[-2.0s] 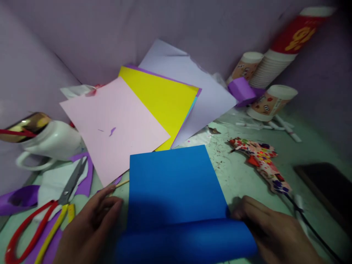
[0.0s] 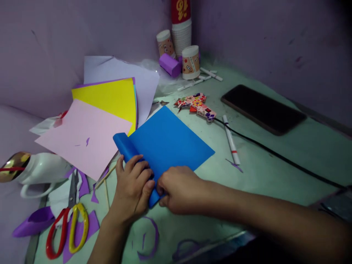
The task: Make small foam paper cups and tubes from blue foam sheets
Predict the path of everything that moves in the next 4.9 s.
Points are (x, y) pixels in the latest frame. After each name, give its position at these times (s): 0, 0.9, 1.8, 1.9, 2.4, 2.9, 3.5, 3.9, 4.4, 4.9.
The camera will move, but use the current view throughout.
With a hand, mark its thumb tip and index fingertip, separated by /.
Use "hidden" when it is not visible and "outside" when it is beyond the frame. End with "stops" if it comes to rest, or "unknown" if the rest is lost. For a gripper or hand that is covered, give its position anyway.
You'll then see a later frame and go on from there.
blue foam sheet: (161, 153) (165, 148) (160, 163) (159, 165) (158, 167) (159, 164) (154, 159) (159, 155) (162, 154) (161, 153)
left hand: (150, 179)/(154, 176) (149, 180)/(156, 176) (152, 180)/(157, 168) (152, 179)/(156, 167) (153, 179)/(155, 166) (154, 179)/(156, 168) (153, 179)/(156, 168) (153, 178)/(157, 165) (152, 175)/(156, 164) (153, 174)/(155, 162)
right hand: (164, 200)/(164, 198) (165, 187)/(158, 184) (166, 198)/(173, 204) (167, 198)/(174, 205) (168, 196)/(176, 199) (172, 212)/(180, 209) (152, 203)/(155, 185) (157, 196)/(159, 184) (162, 199)/(160, 185) (170, 202)/(161, 186)

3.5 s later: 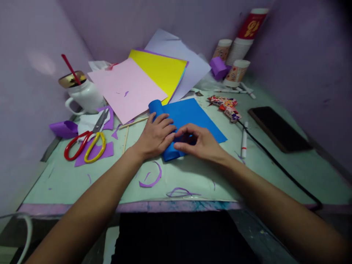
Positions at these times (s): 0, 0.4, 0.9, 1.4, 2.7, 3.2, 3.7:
blue foam sheet: (184, 120) (186, 121) (189, 121) (189, 121) (187, 126) (188, 125) (186, 124)
left hand: (174, 136)/(176, 132) (174, 135)/(178, 131) (174, 133)/(177, 130) (175, 133)/(176, 129) (175, 134)/(177, 131) (174, 135)/(176, 127) (164, 133)/(171, 122)
right hand: (172, 145)/(176, 138) (172, 148)/(176, 142) (176, 151)/(178, 142) (180, 157)/(178, 144) (179, 156)/(180, 156) stops

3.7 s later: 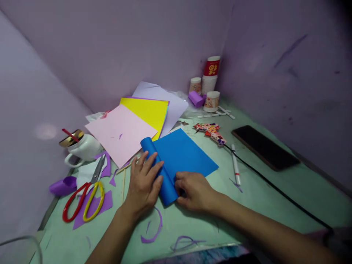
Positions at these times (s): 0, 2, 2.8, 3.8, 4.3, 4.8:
blue foam sheet: (177, 159) (172, 161) (175, 160) (172, 157) (172, 156) (172, 151)
floral hot glue gun: (211, 131) (211, 128) (221, 116) (206, 152) (206, 145) (188, 162)
left hand: (158, 175)/(163, 162) (161, 180)/(169, 172) (163, 179)/(170, 170) (162, 179)/(170, 159) stops
right hand: (177, 197)/(178, 195) (222, 130)/(229, 138) (219, 129)/(221, 126) (214, 157)/(207, 159) (208, 151)/(201, 148) (194, 163)/(182, 156)

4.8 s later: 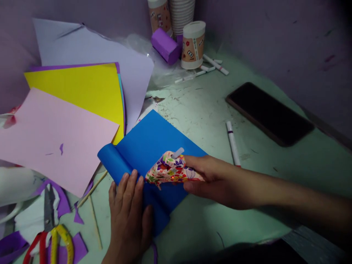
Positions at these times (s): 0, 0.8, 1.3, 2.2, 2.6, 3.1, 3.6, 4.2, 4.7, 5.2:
blue foam sheet: (147, 158) (146, 157) (146, 157) (149, 164) (152, 165) (151, 166) (151, 167) (152, 165) (152, 166) (151, 168)
floral hot glue gun: (173, 171) (165, 168) (163, 167) (175, 179) (181, 187) (187, 194) (192, 199) (207, 108) (209, 180) (208, 200)
left hand: (144, 201)/(143, 180) (147, 199)/(134, 175) (148, 200)/(132, 180) (147, 200)/(134, 176) (149, 200)/(134, 178) (149, 201)/(134, 176) (150, 200)/(134, 175) (148, 201)/(133, 177) stops
right hand: (182, 184)/(162, 169) (169, 186)/(157, 170) (167, 185)/(156, 169) (182, 197)/(170, 183) (191, 209)/(179, 197) (198, 217)/(183, 202) (205, 226)/(188, 209) (205, 118)/(205, 126) (218, 208)/(197, 178) (214, 226)/(203, 190)

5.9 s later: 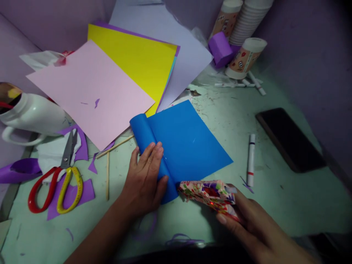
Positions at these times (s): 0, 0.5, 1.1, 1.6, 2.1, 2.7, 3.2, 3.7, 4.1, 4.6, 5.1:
blue foam sheet: (177, 149) (176, 148) (176, 144) (175, 142) (175, 142) (178, 140) (177, 140) stops
floral hot glue gun: (212, 195) (235, 171) (227, 121) stops
left hand: (165, 176)/(165, 147) (165, 175)/(164, 146) (158, 173)/(168, 149) (157, 172)/(172, 150) unknown
right hand: (218, 210)/(204, 185) (242, 189)/(226, 170) (240, 126)/(237, 133) (195, 170)/(193, 167) (189, 182)/(194, 170) (189, 179)/(196, 172) (190, 178)/(196, 171) (192, 175)/(197, 172) (184, 187)/(194, 170) (182, 183)/(188, 165) (181, 182)/(187, 165)

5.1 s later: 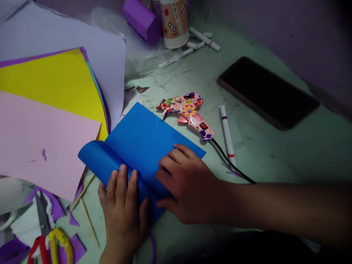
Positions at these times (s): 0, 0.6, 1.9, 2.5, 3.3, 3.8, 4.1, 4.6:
blue foam sheet: (137, 161) (137, 160) (139, 172) (139, 168) (139, 162) (136, 158) (137, 158) (137, 161)
left hand: (142, 194)/(136, 173) (143, 192)/(136, 173) (131, 192)/(121, 166) (131, 192)/(120, 166) (126, 191)/(120, 170) stops
right hand: (157, 207)/(160, 181) (159, 201)/(159, 179) (158, 212)/(154, 208) (158, 189)/(144, 189) (145, 173)/(115, 169) (149, 175)/(120, 178) (150, 173)/(120, 176) (152, 183)/(131, 190)

